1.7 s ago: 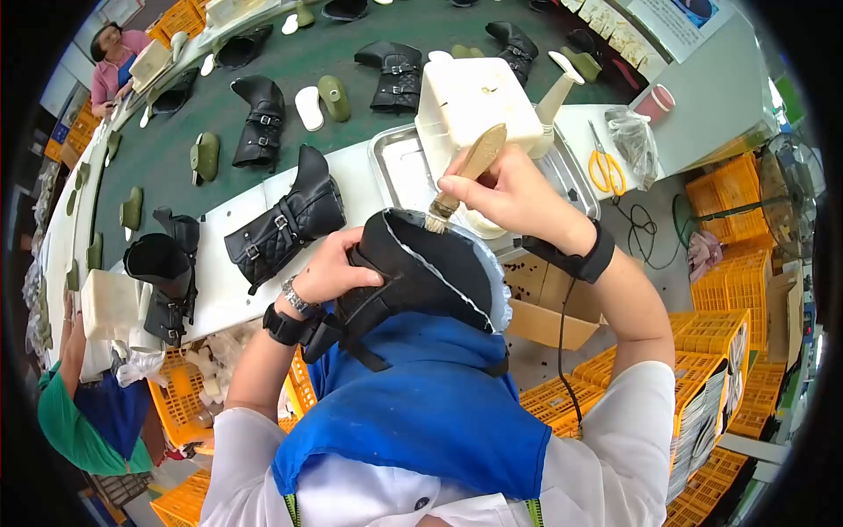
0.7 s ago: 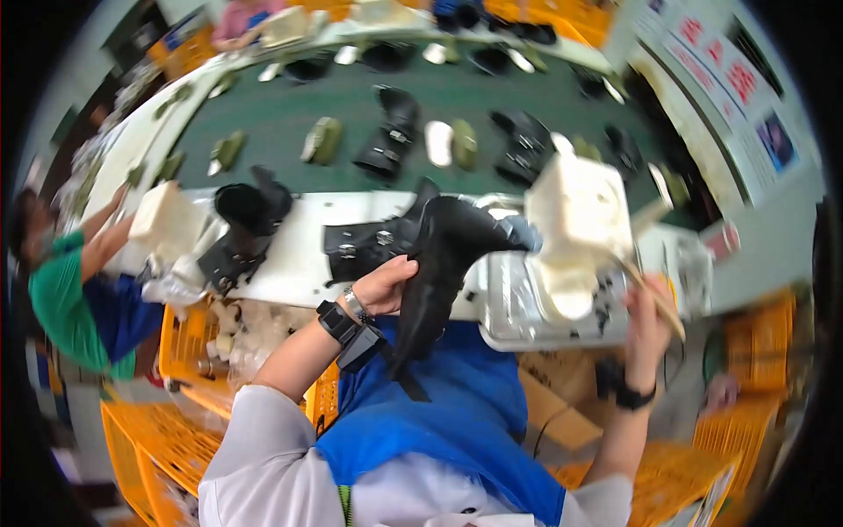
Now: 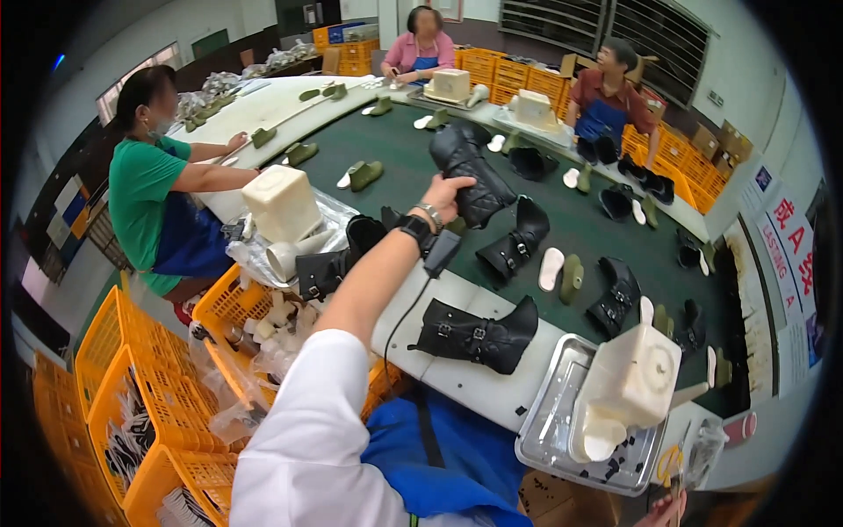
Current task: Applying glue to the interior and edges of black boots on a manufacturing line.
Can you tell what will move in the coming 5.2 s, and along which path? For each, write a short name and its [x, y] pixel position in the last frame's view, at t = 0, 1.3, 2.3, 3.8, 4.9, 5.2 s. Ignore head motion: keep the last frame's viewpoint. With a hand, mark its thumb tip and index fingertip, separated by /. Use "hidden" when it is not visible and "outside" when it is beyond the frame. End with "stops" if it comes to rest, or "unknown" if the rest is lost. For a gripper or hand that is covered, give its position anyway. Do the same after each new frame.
wooden-handled glue brush: [677, 498] hidden [664, 500] [646, 482] [633, 460] [646, 445]
black buckled boot upper: [469, 171] [405, 198] [427, 198] stops
black buckled boot upper: [337, 263] [337, 263] [337, 263] [363, 265] [506, 420] [529, 438]
left hand: [472, 180]/[461, 170] [441, 185]/[441, 176] outside/[548, 494] [323, 251]/[356, 242] [463, 408]/[508, 399] [502, 416]/[529, 427]
right hand: [680, 500]/[671, 495] [692, 487]/[683, 489] [670, 499]/[674, 484] [652, 479]/[653, 472] [630, 452]/[624, 454] [643, 437]/[633, 430]

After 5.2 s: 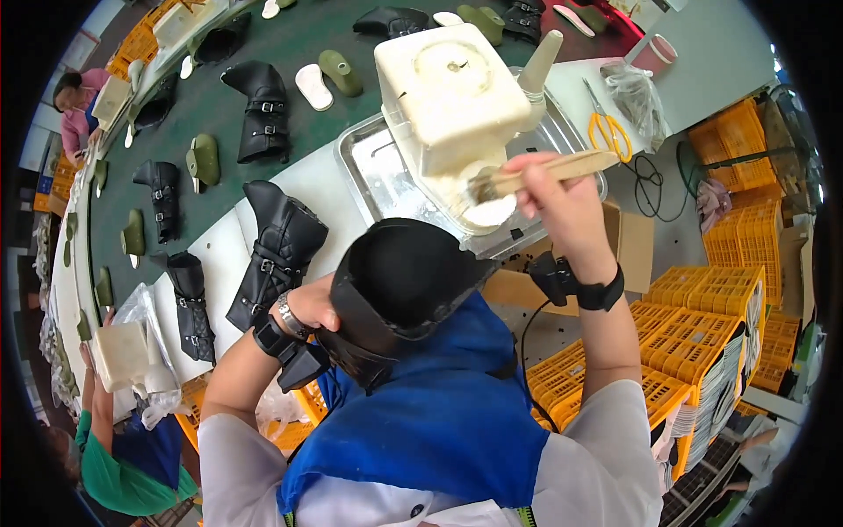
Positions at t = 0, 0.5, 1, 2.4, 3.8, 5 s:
wooden-handled glue brush: [543, 173] [518, 209] [480, 136] [479, 176] [453, 216] [570, 162]
black buckled boot upper: [395, 292] [403, 288] [410, 279] [326, 198] [289, 224] [359, 257]
left hand: [322, 327]/[393, 270] [329, 352]/[392, 263] [377, 346]/[377, 230] [357, 254]/[262, 196] [328, 234]/[346, 207] [348, 258]/[377, 246]
right hand: [525, 169]/[504, 170] [484, 217]/[477, 210] [450, 152]/[462, 157] [445, 179]/[442, 174] [427, 225]/[421, 229] [554, 164]/[547, 166]

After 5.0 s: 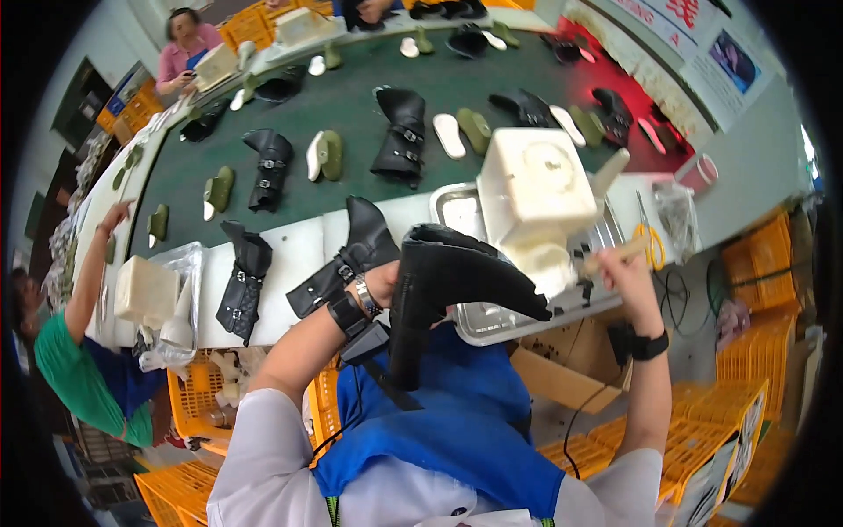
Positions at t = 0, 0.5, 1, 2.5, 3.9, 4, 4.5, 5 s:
wooden-handled glue brush: [614, 256] [557, 252] [534, 294] [556, 270] [548, 257] stops
black buckled boot upper: [441, 290] [463, 341] [466, 346] [459, 328] [155, 212] [156, 211] [181, 221] [197, 198]
left hand: [429, 288]/[453, 287] [446, 350]/[475, 308] [461, 349]/[490, 314] [410, 342]/[455, 301] [163, 211]/[145, 211] [165, 207]/[147, 206] [188, 207]/[182, 196] [199, 206]/[197, 195]
right hand: [602, 256]/[596, 258] [533, 250]/[525, 244] [502, 296]/[503, 280] [537, 281]/[541, 281] [579, 277]/[581, 277] [576, 281]/[576, 280] [545, 281]/[550, 273] [534, 283]/[538, 276]

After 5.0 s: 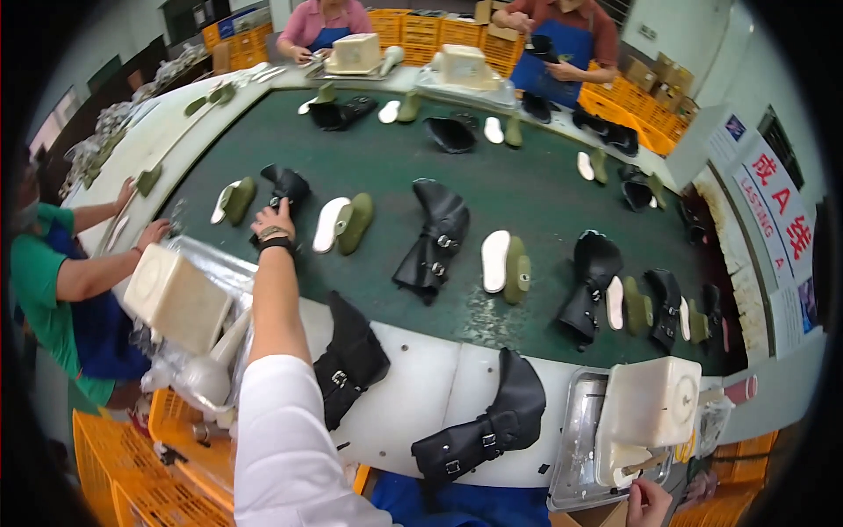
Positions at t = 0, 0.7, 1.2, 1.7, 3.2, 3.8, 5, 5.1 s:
wooden-handled glue brush: [643, 465] [643, 465] [643, 465] [659, 465] [681, 475] [692, 476] [675, 467] [674, 469]
black buckled boot upper: [281, 200] [309, 220] stops
black buckled boot upper: [346, 365] [339, 357] [384, 391] [562, 490] [570, 498] [563, 500] [593, 474] [593, 472]
left hand: [280, 213]/[282, 198] [363, 379]/[335, 319] [401, 403]/[363, 333] outside/[546, 477] outside/[556, 505] outside/[557, 489] [546, 495]/[592, 463] [546, 493]/[593, 461]
right hand: [638, 488]/[640, 482] [651, 502]/[648, 508] [639, 469]/[655, 453] [652, 453]/[652, 449] [659, 471]/[657, 468] [674, 468]/[669, 462] [657, 456]/[652, 454] [656, 459]/[651, 457]

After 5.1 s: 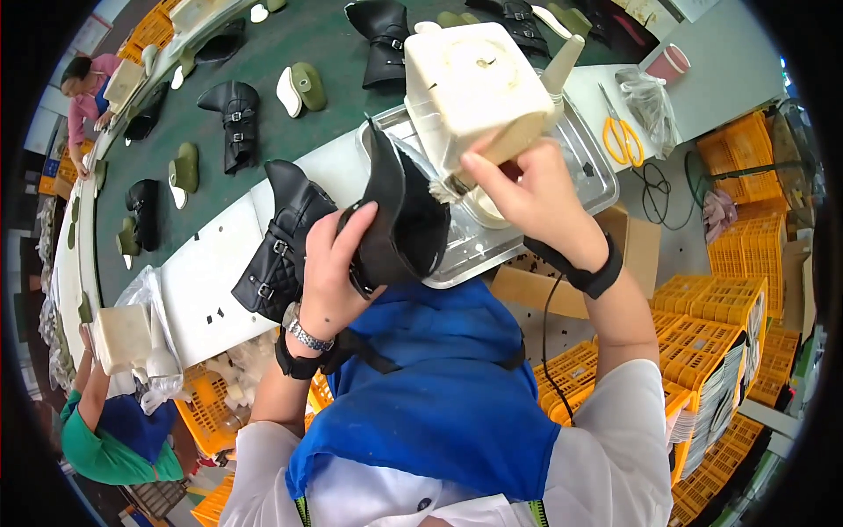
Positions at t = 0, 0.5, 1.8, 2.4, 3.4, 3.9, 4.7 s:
wooden-handled glue brush: [493, 152] [494, 157] [470, 177] [537, 170] [564, 117] [469, 179] [460, 159]
black buckled boot upper: [396, 219] [387, 209] [356, 185] [301, 191] [414, 259] [441, 291] [433, 277]
left hand: [382, 273]/[367, 207] [371, 261]/[360, 192] [346, 235]/[336, 190] [250, 217]/[283, 186] [367, 232]/[407, 219] [386, 257]/[434, 230] [401, 298]/[419, 238]
right hand: [466, 155]/[472, 158] [471, 154]/[468, 155] [443, 187]/[444, 184] [521, 174]/[527, 177] [570, 102]/[546, 105] [441, 190]/[450, 187] [454, 186]/[474, 180]

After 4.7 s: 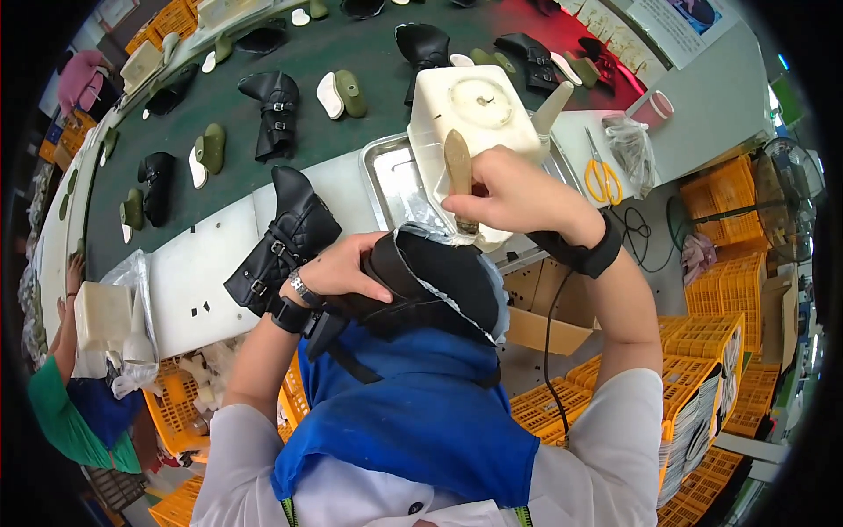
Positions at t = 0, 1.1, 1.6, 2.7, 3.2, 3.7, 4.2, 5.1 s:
wooden-handled glue brush: [460, 178] [500, 171] [512, 142] [522, 210] [498, 198] stops
black buckled boot upper: [421, 287] [421, 265] [400, 288] [164, 287] [195, 288] [195, 286] [105, 185] [114, 247]
left hand: [391, 303]/[412, 252] [389, 296]/[397, 232] [348, 286]/[380, 237] [181, 295]/[149, 273] [224, 330]/[180, 306] [212, 329]/[191, 325] [122, 207]/[116, 223] [168, 228]/[175, 186]
right hand: [451, 202]/[467, 200] [479, 176]/[484, 188] [488, 140]/[483, 155] [517, 205]/[520, 210] [515, 217]/[513, 214] [350, 311]/[349, 307] [341, 297]/[338, 295] [332, 307]/[332, 299]

